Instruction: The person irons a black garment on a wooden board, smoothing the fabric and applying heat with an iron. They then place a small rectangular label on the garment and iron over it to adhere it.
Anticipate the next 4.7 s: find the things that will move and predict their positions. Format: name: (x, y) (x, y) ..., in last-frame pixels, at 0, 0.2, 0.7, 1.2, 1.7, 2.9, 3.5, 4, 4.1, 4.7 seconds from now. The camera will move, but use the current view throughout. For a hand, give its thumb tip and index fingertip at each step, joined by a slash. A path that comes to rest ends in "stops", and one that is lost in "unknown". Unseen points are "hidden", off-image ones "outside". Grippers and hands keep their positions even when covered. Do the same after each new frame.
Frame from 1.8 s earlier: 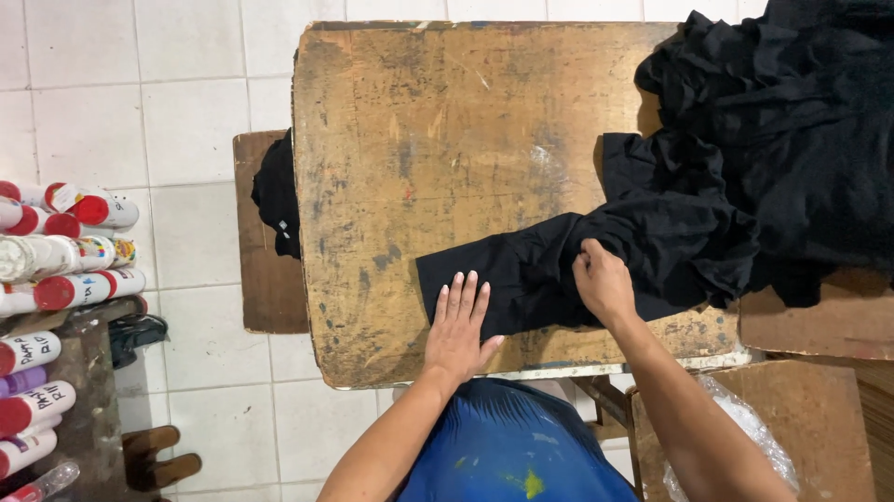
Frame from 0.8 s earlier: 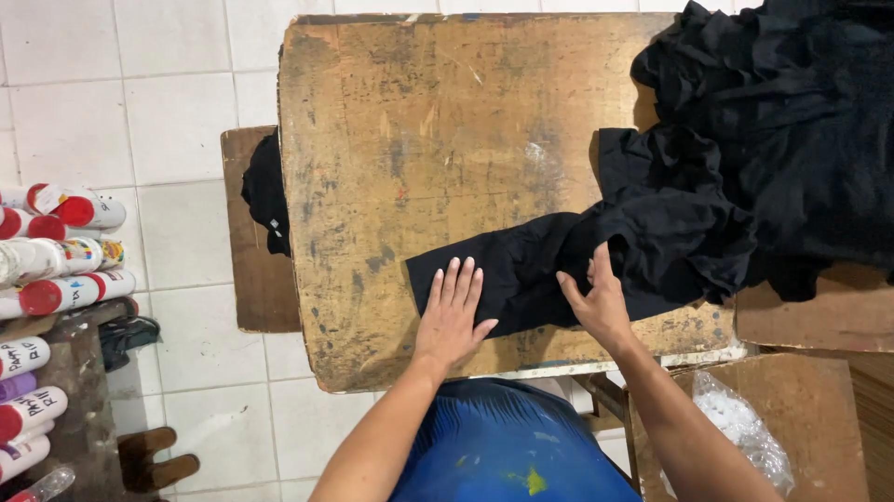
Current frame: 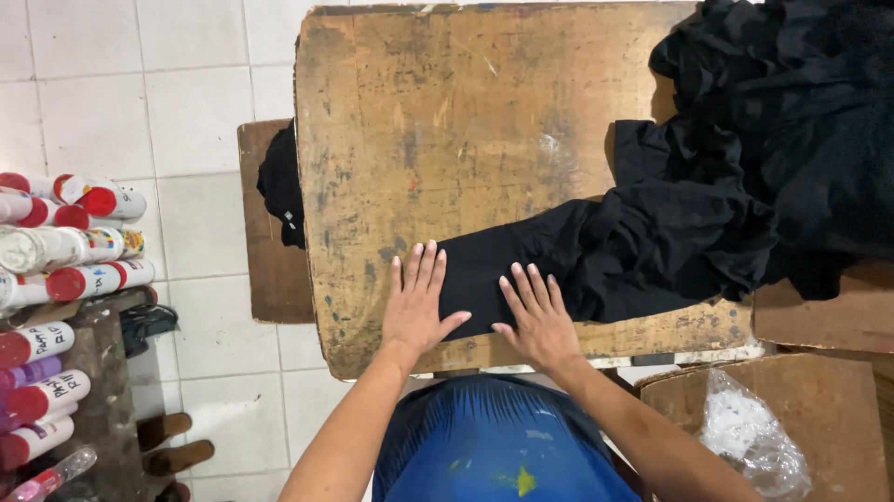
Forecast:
small rectangular label: hidden hidden hidden hidden hidden hidden (633, 470) (482, 331) (471, 322) (459, 289)
left hand: (470, 317)/(442, 254) (464, 331)/(432, 257) (456, 338)/(455, 289) (347, 356)/(329, 354) (379, 396)/(367, 385) (447, 438)/(435, 421) (572, 468)/(584, 427) (485, 351)/(485, 348) (476, 341)/(476, 336) (406, 327)/(405, 315)
right hand: (493, 327)/(501, 279) (481, 338)/(486, 288) (463, 327)/(467, 278) (527, 361)/(547, 321) (595, 448)/(592, 426) (740, 473)/(725, 468) (662, 481)/(646, 469) (492, 361)/(490, 349) (475, 346)/(472, 342) (470, 300)/(469, 307)

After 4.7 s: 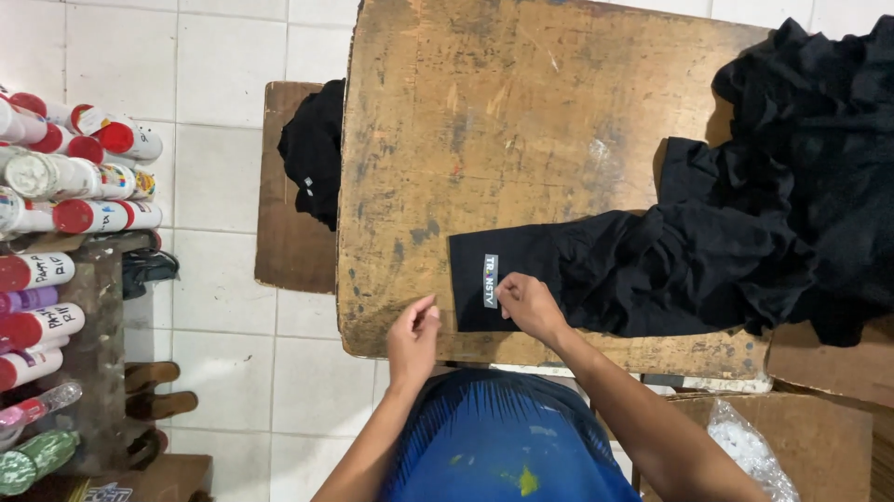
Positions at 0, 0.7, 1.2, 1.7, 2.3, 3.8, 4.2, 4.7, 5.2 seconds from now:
left hand: (435, 310)/(433, 298) (454, 331)/(454, 307) (489, 321)/(482, 270) (487, 321)/(481, 269) (487, 321)/(481, 269) (481, 322)/(487, 276) (456, 316)/(453, 272) (432, 336)/(426, 294) (429, 335)/(424, 292)
right hand: (500, 293)/(498, 300) (503, 329)/(492, 298) (507, 324)/(493, 291) (506, 321)/(491, 288) (508, 323)/(492, 291) (499, 297)/(497, 275) (492, 294)/(498, 271) stops

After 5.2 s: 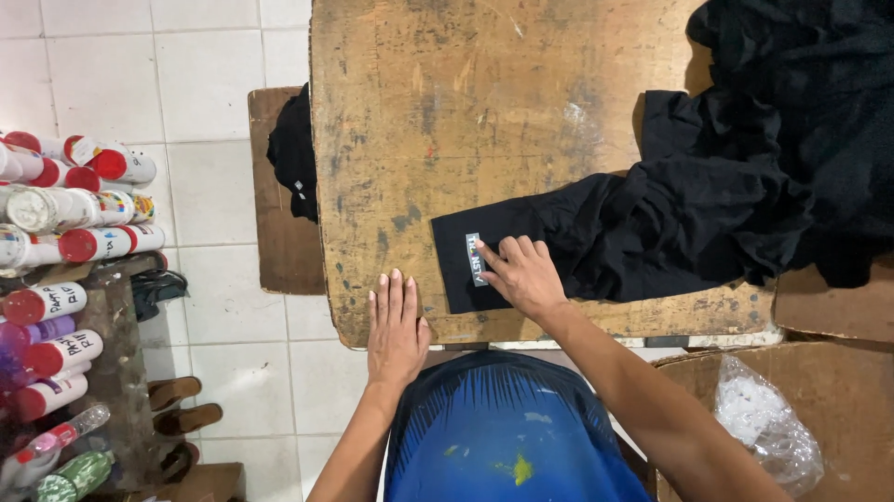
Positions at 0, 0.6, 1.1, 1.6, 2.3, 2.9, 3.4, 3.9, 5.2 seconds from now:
left hand: (422, 322)/(411, 279) (423, 322)/(413, 280) (423, 322)/(413, 279) (423, 323)/(412, 279) (423, 322)/(413, 279) (422, 322)/(413, 279) (446, 306)/(455, 270) (455, 297)/(478, 266) (448, 301)/(473, 267)

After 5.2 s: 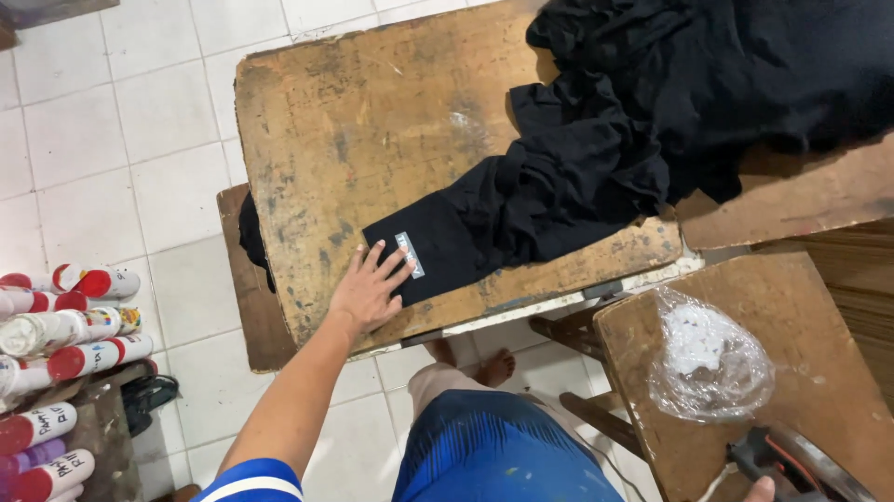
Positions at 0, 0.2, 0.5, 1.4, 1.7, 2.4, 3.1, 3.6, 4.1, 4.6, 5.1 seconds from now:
electric clothes iron: hidden (800, 470) (812, 436) (437, 293) (440, 295) (430, 279) (428, 279) (414, 259) (418, 258) (415, 260) (422, 265)
left hand: (398, 301)/(412, 266) (398, 302)/(413, 267) (405, 300)/(416, 266) (391, 299)/(408, 262) (386, 292)/(404, 252) (383, 284)/(394, 242) (381, 274)/(387, 234) (370, 277)/(366, 241) (383, 281)/(374, 242) stops

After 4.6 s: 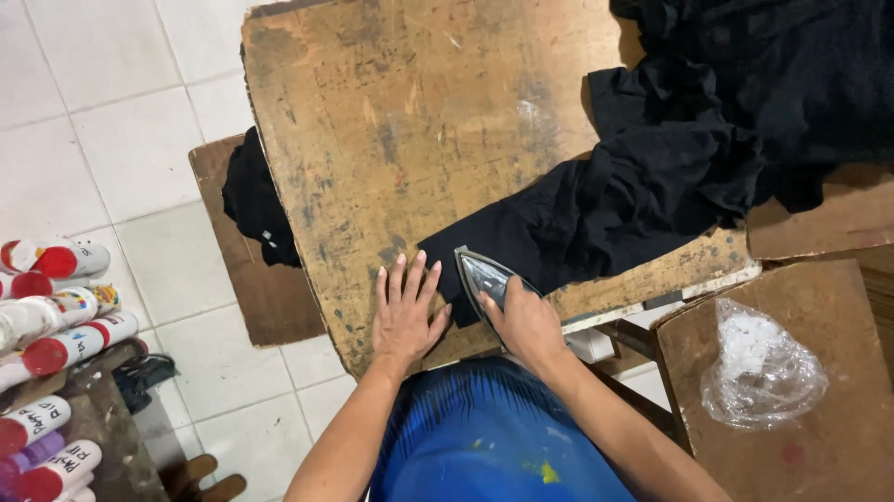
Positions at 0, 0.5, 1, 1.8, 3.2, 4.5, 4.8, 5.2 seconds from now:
black long-sleeved garment: (612, 209) (612, 209) (612, 209) (612, 209) (612, 209) (612, 209) (612, 209) (631, 197)
electric clothes iron: (492, 289) (501, 295) (518, 319) (505, 297) (667, 438) (827, 474) (827, 474) hidden
left hand: (448, 304)/(440, 261) (450, 303)/(440, 261) (449, 303)/(440, 262) (449, 304)/(440, 263) (444, 332)/(420, 292) (438, 300)/(426, 285) (440, 289)/(436, 289) (451, 281)/(446, 286)
right hand: (482, 298)/(510, 305) (489, 305)/(516, 314) (505, 334)/(531, 337) (500, 307)/(525, 313) (688, 422)/(687, 452) (783, 490)/(781, 501) (651, 336)/(650, 323) (600, 205)/(612, 214)

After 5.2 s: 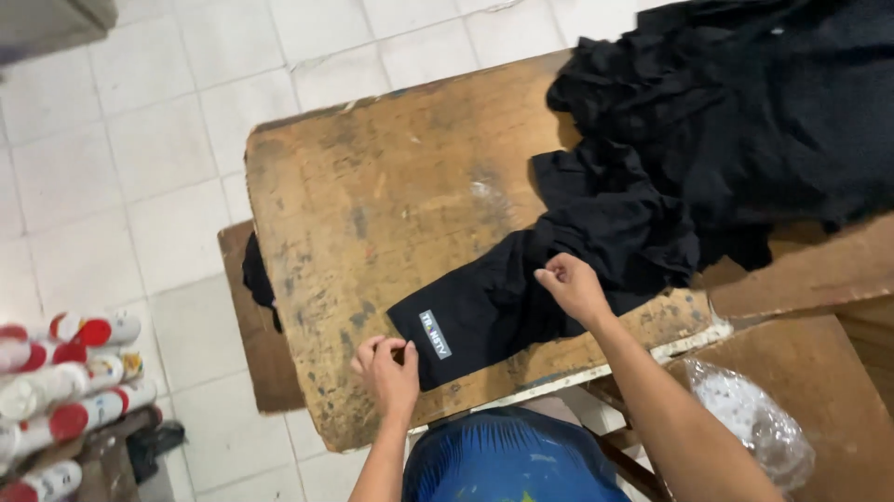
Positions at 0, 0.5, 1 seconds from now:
black long-sleeved garment: (570, 265) (573, 273) (530, 357)
small rectangular label: (434, 333) (439, 341) (400, 413)
left hand: (409, 346)/(405, 352) (404, 353)/(399, 330) (358, 448)/(369, 429)
right hand: (538, 273)/(552, 281) (592, 275)/(602, 260) (653, 371)/(649, 357)

